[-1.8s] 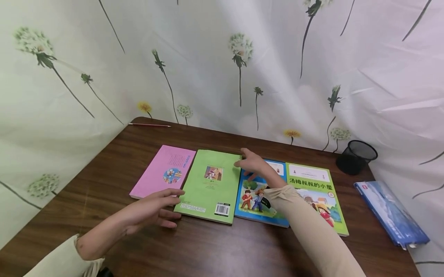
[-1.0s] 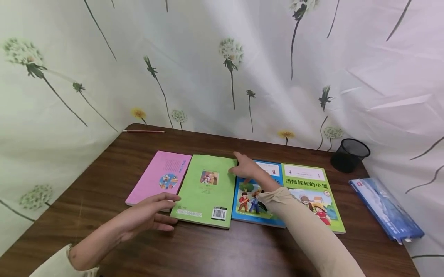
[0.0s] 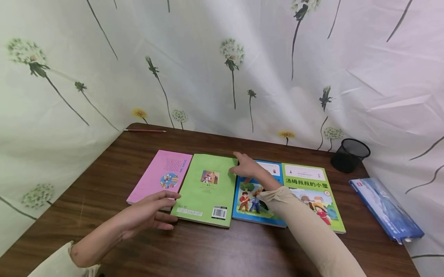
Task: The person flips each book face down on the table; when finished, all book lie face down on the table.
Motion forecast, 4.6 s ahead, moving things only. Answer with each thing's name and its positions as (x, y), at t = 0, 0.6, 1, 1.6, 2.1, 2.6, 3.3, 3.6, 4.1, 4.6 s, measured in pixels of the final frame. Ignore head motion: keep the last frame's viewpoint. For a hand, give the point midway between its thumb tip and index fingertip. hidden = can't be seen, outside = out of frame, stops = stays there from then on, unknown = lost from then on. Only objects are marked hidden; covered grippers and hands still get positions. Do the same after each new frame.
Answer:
left hand: (169, 197) (164, 194) (207, 204) (234, 210) (237, 217) (235, 218) (234, 220) (238, 222) (238, 221) (233, 216)
right hand: (222, 160) (242, 157) (265, 164) (265, 167) stops

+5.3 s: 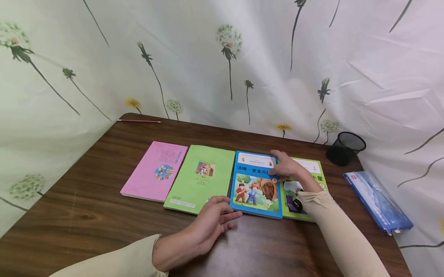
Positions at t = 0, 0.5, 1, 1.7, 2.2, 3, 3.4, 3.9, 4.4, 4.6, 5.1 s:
blue illustrated book: (257, 183) (257, 183) (256, 184) (256, 183) (257, 185) (258, 182) (260, 182) (261, 190) (263, 191) (263, 190) (262, 174)
left hand: (221, 203) (220, 203) (227, 190) (224, 209) (227, 209) (224, 199) (232, 191) (237, 193) (242, 190) (243, 191) (249, 182)
right hand: (260, 161) (260, 160) (262, 161) (261, 161) (260, 162) (259, 162) (257, 162) (226, 154) (228, 148) (228, 146) (245, 133)

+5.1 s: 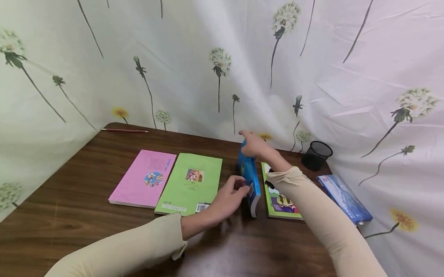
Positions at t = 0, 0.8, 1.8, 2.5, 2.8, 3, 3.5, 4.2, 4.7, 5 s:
blue illustrated book: (249, 176) (255, 174) (252, 169) (252, 183) (249, 187) (248, 187) (246, 189) stops
left hand: (238, 183) (235, 196) (223, 185) (223, 196) (222, 199) (220, 196) stops
right hand: (233, 140) (251, 140) (258, 140) (254, 152) (251, 157) (250, 158) stops

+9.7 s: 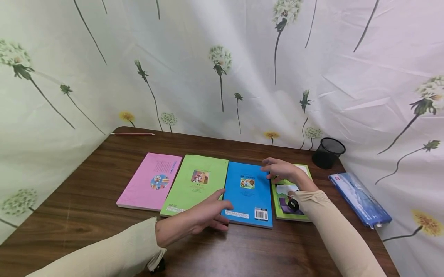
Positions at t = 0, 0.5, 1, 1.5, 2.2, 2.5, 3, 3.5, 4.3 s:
left hand: (220, 198) (221, 198) (222, 199) (228, 198) (268, 211) (274, 210) (280, 215) stops
right hand: (253, 165) (253, 165) (253, 165) (256, 164) (273, 167) (283, 167) (290, 165) (291, 166) (293, 169)

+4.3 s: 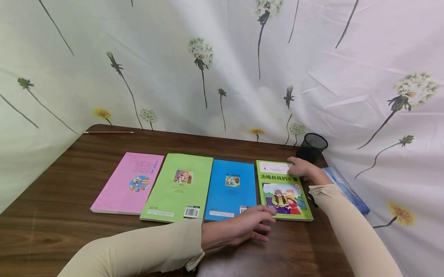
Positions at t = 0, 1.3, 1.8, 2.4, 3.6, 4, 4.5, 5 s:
lime green book with cartoon cover and black Chinese title: (283, 189) (285, 192) (285, 193) (286, 194) (285, 194) (283, 195) (285, 196) (288, 198)
left hand: (267, 216) (261, 208) (263, 210) (262, 210) (265, 211) (264, 209) (266, 207) (268, 205)
right hand: (278, 165) (279, 167) (279, 168) (280, 168) (276, 166) (247, 166) (248, 161) (253, 159)

